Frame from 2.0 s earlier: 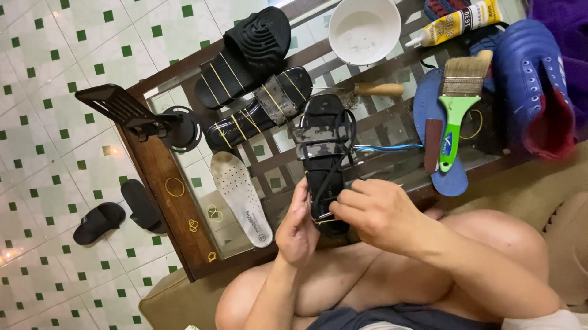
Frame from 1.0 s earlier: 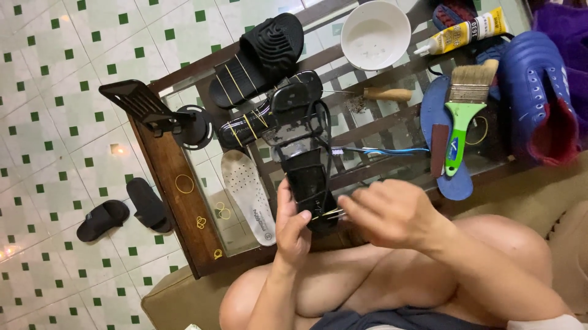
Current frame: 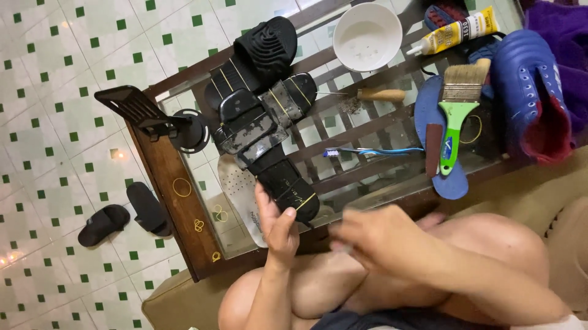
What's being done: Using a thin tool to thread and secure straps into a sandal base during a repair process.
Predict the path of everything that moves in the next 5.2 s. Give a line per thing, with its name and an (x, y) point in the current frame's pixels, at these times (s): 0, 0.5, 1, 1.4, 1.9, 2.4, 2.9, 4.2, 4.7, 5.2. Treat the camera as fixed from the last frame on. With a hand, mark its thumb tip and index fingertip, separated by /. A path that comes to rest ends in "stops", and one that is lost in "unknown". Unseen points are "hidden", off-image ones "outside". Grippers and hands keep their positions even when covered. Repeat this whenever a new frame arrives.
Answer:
black sandal with worn grey straps: (265, 154) (284, 152) (294, 153) (286, 154) (277, 153) (299, 155) (307, 152) (287, 151) stops
metal tweezers: (342, 248) (326, 209) (329, 184) (330, 201) (331, 222) (328, 234) (331, 228) (327, 205) (323, 209) (322, 209)
black shoelace: (303, 204) (300, 189) (304, 185) (301, 190) (298, 192) (308, 191) (312, 191) (299, 189) stops
left hand: (292, 214)/(266, 173) (316, 227)/(285, 179) (321, 233)/(296, 181) (316, 232)/(285, 178) (319, 230)/(278, 178) (326, 232)/(293, 178) (322, 230)/(296, 172) (313, 226)/(273, 181) stops
right hand: (345, 250)/(344, 240) (322, 216)/(313, 202) (311, 209)/(327, 193) (322, 206)/(322, 206) (320, 212)/(317, 211) (321, 219)/(330, 217) (326, 226)/(332, 224) (337, 205)/(334, 203) (328, 210)/(324, 198) (330, 206)/(326, 197)

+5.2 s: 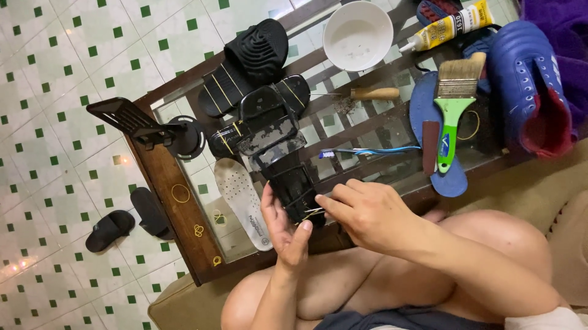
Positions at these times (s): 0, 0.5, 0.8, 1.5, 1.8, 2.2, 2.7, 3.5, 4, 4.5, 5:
black sandal with worn grey straps: (278, 156) (287, 156) (279, 156) (291, 157) (287, 156) (289, 156) (289, 156) (300, 157) (293, 157) stops
metal tweezers: (318, 212) (321, 201) (324, 204) (321, 191) (327, 198) (328, 197) (327, 202) (328, 180) (328, 199) (323, 196) (342, 185)
black shoelace: (296, 192) (300, 194) (296, 194) (302, 194) (301, 194) (302, 194) (302, 194) (310, 189) (305, 194) (307, 193) (314, 176)
left hand: (311, 226)/(270, 184) (315, 225)/(276, 181) (310, 225)/(270, 182) (316, 223)/(278, 181) (313, 222)/(275, 181) (312, 223)/(275, 179) (310, 223)/(276, 179) (319, 223)/(286, 177) (311, 222)/(278, 177) stops
right hand: (325, 209)/(322, 200) (331, 195)/(329, 193) (330, 205)/(329, 198) (333, 190)/(333, 189) (335, 200)/(338, 196) (337, 199)/(339, 199) (336, 204)/(342, 206) (349, 178)/(336, 173) (338, 202)/(346, 204) (336, 187)/(336, 199) (351, 186)/(356, 191)

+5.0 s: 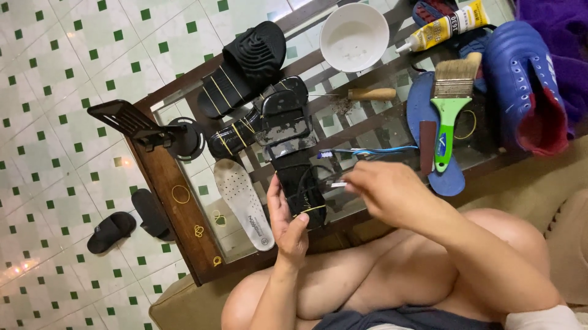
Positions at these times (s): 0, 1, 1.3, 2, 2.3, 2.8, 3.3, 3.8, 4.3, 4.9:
black sandal with worn grey straps: (293, 158) (287, 157) (290, 156) (291, 156) (285, 155) (290, 152) (292, 153) (287, 156) (274, 158) (267, 161)
metal tweezers: (341, 184) (321, 201) (340, 165) (392, 138) (327, 201) (325, 204) (319, 202) (326, 196) (323, 212) (327, 209)
black shoelace: (312, 176) (308, 174) (317, 171) (338, 163) (336, 169) (337, 170) (335, 169) (335, 169) (334, 175) (334, 175)
left hand: (309, 220)/(278, 174) (306, 217)/(272, 176) (310, 217)/(276, 174) (303, 219)/(279, 173) (314, 221)/(277, 179) (320, 220)/(280, 179) (318, 219)/(281, 179) (323, 219)/(279, 177) (324, 221)/(273, 179) (327, 217)/(273, 186)
right hand: (350, 186)/(355, 191) (328, 203)/(338, 207) (349, 167)/(342, 175) (422, 152)/(408, 135) (339, 202)/(330, 208) (333, 205)/(344, 219) (328, 202)/(335, 215) (335, 198)/(341, 205) (321, 217)/(318, 212) (320, 219)/(316, 209)

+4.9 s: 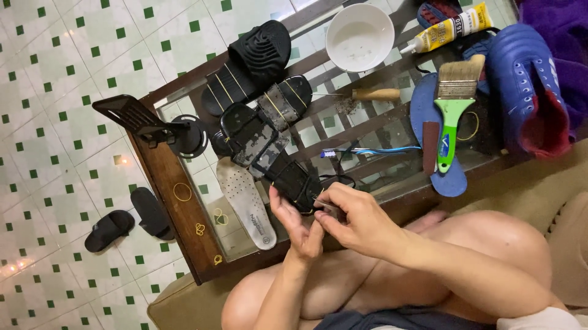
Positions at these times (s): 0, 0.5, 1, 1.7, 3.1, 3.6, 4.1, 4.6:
black sandal with worn grey straps: (269, 159) (272, 157) (279, 156) (265, 164) (292, 153) (300, 155) (301, 155) (297, 156)
metal tweezers: (329, 208) (327, 207) (333, 200) (327, 207) (325, 194) (334, 193) (333, 193) (330, 243)
left hand: (329, 216)/(274, 185) (327, 215)/(275, 183) (329, 220)/(277, 179) (330, 215)/(273, 193) (319, 216)/(282, 179) (326, 223)/(287, 181) (328, 224)/(287, 180) (323, 229)/(282, 175)
right hand: (322, 218)/(318, 208) (322, 215)/(320, 215) (324, 207)/(322, 211) (318, 216)/(319, 213) (318, 205)/(331, 201) (328, 208)/(343, 212) (330, 207)/(330, 213) (326, 226)/(325, 224)

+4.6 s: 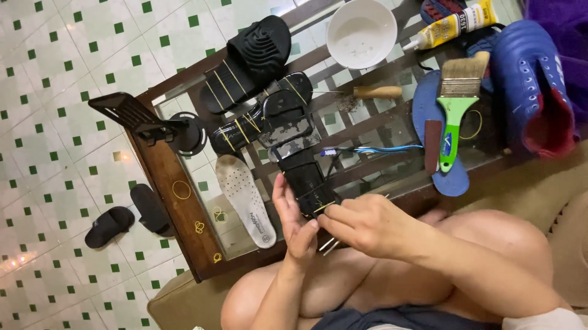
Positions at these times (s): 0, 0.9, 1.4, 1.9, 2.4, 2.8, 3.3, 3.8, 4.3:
black sandal with worn grey straps: (297, 154) (286, 157) (280, 155) (285, 153) (289, 153) (287, 153) (291, 151) (302, 153) (292, 150)
metal tweezers: (331, 244) (330, 274) (334, 247) (321, 215) (318, 216) (327, 209) (330, 238) (330, 230) (329, 242)
left hand: (324, 229)/(281, 173) (305, 226)/(273, 175) (303, 227)/(266, 176) (314, 232)/(267, 178) (318, 232)/(271, 178) (318, 230)/(270, 178) (325, 230)/(273, 180) (325, 229)/(284, 178) (318, 221)/(280, 187)
right hand: (326, 227)/(326, 224) (332, 251)/(321, 235) (340, 261)/(321, 223) (326, 217)/(334, 215) (323, 214)/(334, 215) (325, 214)/(331, 207) (319, 214)/(326, 220) (326, 222)/(333, 220) (325, 221)/(335, 223)

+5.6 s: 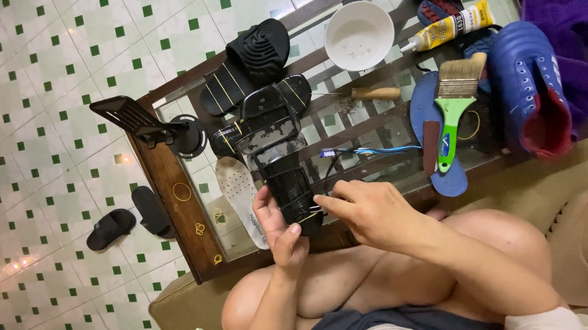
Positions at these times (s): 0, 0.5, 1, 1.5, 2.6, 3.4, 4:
black sandal with worn grey straps: (279, 158) (279, 158) (291, 157) (285, 156) (289, 158) (289, 159) (295, 157)
metal tweezers: (318, 208) (316, 214) (314, 209) (320, 207) (327, 199) (323, 206) (322, 201)
black shoelace: (326, 176) (326, 176) (334, 176) (330, 172) (331, 171) (332, 169) (337, 165)
left hand: (300, 231)/(266, 190) (305, 229)/(268, 190) (305, 226)/(276, 189) (300, 225)/(270, 189) (301, 224)/(271, 187) (301, 224)/(272, 187) (307, 223)/(279, 186)
right hand: (333, 207)/(322, 203) (323, 213)/(319, 204) (323, 207)/(318, 199) (327, 207)/(326, 201) (336, 198)/(336, 195) (328, 209)/(333, 208) (330, 192)/(332, 197)

